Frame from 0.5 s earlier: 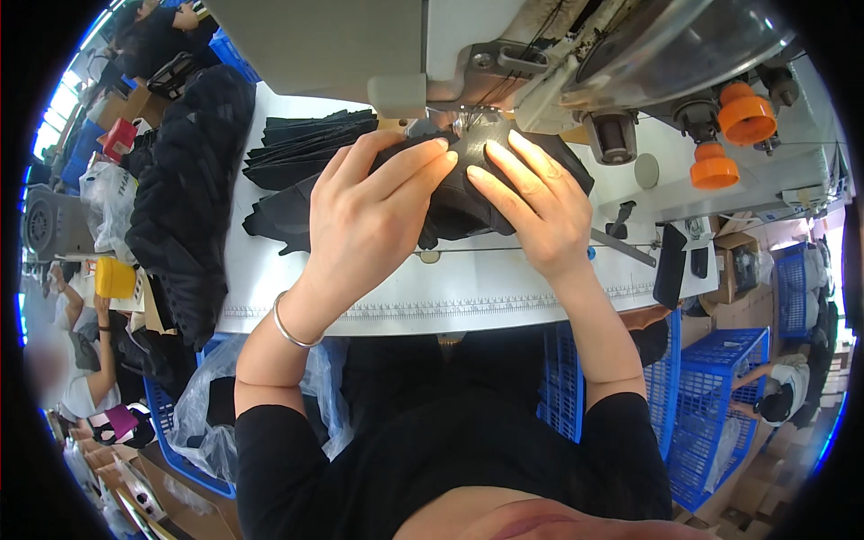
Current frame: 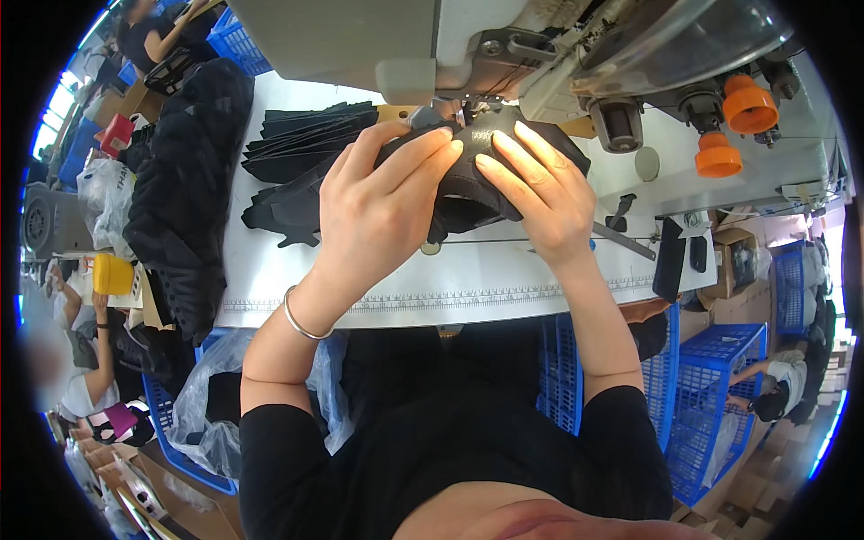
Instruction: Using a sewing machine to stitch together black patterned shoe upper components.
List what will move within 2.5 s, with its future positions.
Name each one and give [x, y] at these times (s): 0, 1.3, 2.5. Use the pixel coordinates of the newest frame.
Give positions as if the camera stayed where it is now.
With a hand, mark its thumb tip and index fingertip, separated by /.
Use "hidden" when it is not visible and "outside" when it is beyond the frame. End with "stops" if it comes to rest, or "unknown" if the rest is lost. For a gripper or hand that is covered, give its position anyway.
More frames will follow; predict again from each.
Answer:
left hand: [421, 176]/[443, 149] [434, 164]/[441, 146] [464, 164]/[458, 146]
right hand: [499, 184]/[483, 157] [491, 191]/[479, 164] [531, 144]/[503, 130]

